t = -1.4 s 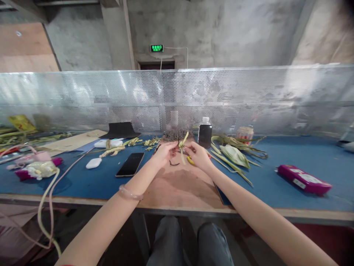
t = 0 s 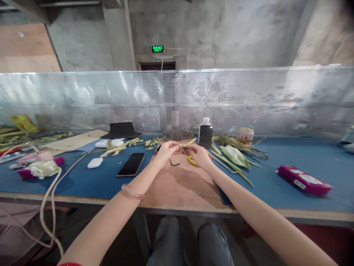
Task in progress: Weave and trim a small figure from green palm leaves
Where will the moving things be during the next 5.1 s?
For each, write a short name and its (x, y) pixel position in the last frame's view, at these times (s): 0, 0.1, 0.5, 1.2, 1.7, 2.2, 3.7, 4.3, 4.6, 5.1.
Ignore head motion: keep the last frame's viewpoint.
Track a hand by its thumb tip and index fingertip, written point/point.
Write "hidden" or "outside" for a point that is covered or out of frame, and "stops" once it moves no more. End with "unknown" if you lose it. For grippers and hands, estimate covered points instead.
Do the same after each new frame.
small woven palm leaf figure: (183, 146) (182, 146) (182, 146) (183, 145) (183, 145) (184, 148) (184, 148) (183, 148) (183, 149) (182, 154)
left hand: (181, 145)/(180, 145) (180, 145)/(179, 145) (180, 144)/(179, 144) (181, 146)/(181, 146) (182, 147)/(181, 147) (181, 148)/(182, 148) (181, 149)/(180, 149) (178, 147)/(180, 147) (178, 147)/(179, 149) (182, 154)/(182, 153)

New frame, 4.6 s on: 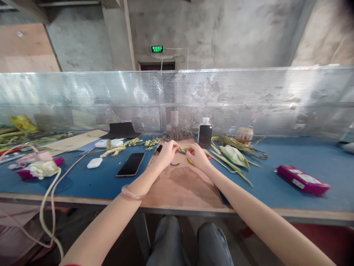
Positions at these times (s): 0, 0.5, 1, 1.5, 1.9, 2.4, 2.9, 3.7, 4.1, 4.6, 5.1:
left hand: (177, 147)/(179, 149) (182, 154)/(182, 153) (183, 154)/(179, 148) (184, 153)/(182, 152) (184, 153)/(180, 152) (184, 153)/(183, 152) (184, 153)/(184, 151) stops
right hand: (188, 152)/(186, 152) (187, 154)/(184, 153) (187, 155)/(182, 152) (185, 154)/(183, 151) (185, 154)/(185, 148) (186, 153)/(186, 146) (186, 153)/(186, 145) (186, 152)/(187, 138) (187, 150)/(185, 146) (185, 151)/(183, 153) (186, 151)/(184, 153)

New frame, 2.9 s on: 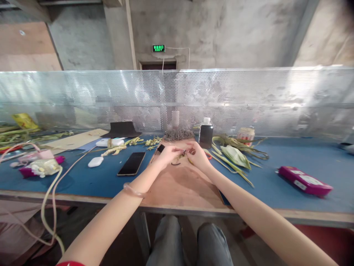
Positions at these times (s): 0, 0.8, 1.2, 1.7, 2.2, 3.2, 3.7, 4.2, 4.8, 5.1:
right hand: (187, 153)/(187, 145) (186, 152)/(188, 137) (188, 150)/(185, 146) (186, 151)/(183, 153) (187, 150)/(185, 153) (185, 153)/(184, 156) (186, 156)/(182, 158) (186, 154)/(183, 156) (188, 152)/(185, 153) (188, 151)/(185, 153)

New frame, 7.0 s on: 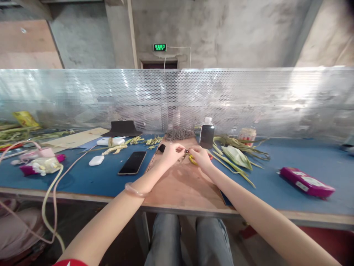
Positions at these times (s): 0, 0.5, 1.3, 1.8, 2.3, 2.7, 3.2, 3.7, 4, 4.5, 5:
small woven palm leaf figure: (186, 154) (183, 155) (183, 162) (185, 162) (184, 161) (185, 160) (183, 158) (182, 158) (183, 156) stops
left hand: (185, 151)/(186, 151) (181, 152)/(182, 152) (178, 155)/(177, 159) (184, 164)/(189, 164) (182, 161)/(182, 163) (178, 158)/(180, 159) (174, 157)/(178, 157) (180, 155)/(179, 156) (181, 154)/(179, 156) (175, 153)/(178, 154) (178, 154)/(180, 154)
right hand: (191, 151)/(189, 155) (191, 152)/(190, 155) (189, 158)/(189, 161) (187, 165)/(187, 165) (188, 164)/(188, 166) (189, 162)/(189, 164) (191, 160)/(188, 160) (185, 161)/(185, 159) (187, 161)/(186, 161) (190, 158)/(188, 160) (190, 159)/(190, 161)

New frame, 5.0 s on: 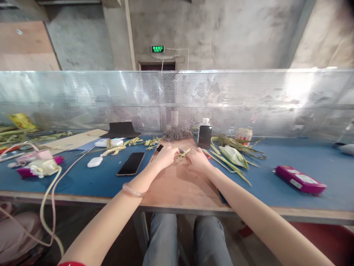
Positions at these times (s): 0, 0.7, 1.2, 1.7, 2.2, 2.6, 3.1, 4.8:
scissors with red and yellow handles: (192, 155) (192, 155) (192, 155) (192, 155) (196, 150) (189, 144) (180, 149) (185, 153)
left hand: (176, 154)/(178, 154) (178, 155)/(180, 156) (177, 156)/(178, 157) (177, 159)/(176, 159) (176, 158)/(177, 159) (177, 155)/(178, 155) (179, 156)/(180, 154) (183, 156)/(184, 155)
right hand: (189, 159)/(188, 161) (188, 158)/(188, 160) (187, 157)/(187, 159) (193, 159)/(196, 158) (197, 148)/(201, 151) (185, 152)/(191, 151) (185, 158)/(187, 154) (188, 159)/(186, 155)

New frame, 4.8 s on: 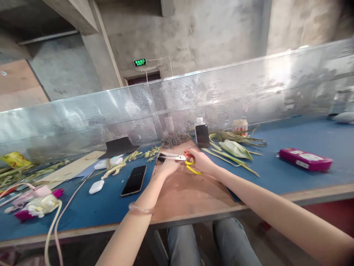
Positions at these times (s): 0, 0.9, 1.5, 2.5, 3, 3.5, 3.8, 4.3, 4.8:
scissors with red and yellow handles: (185, 159) (198, 185) (195, 182) (191, 178) stops
left hand: (186, 162)/(186, 160) (188, 163)/(187, 164) (187, 161)/(187, 162) (189, 162)/(189, 164) stops
right hand: (191, 163)/(188, 160) (203, 179)/(202, 201) (199, 176)/(198, 195) (194, 172)/(194, 187) stops

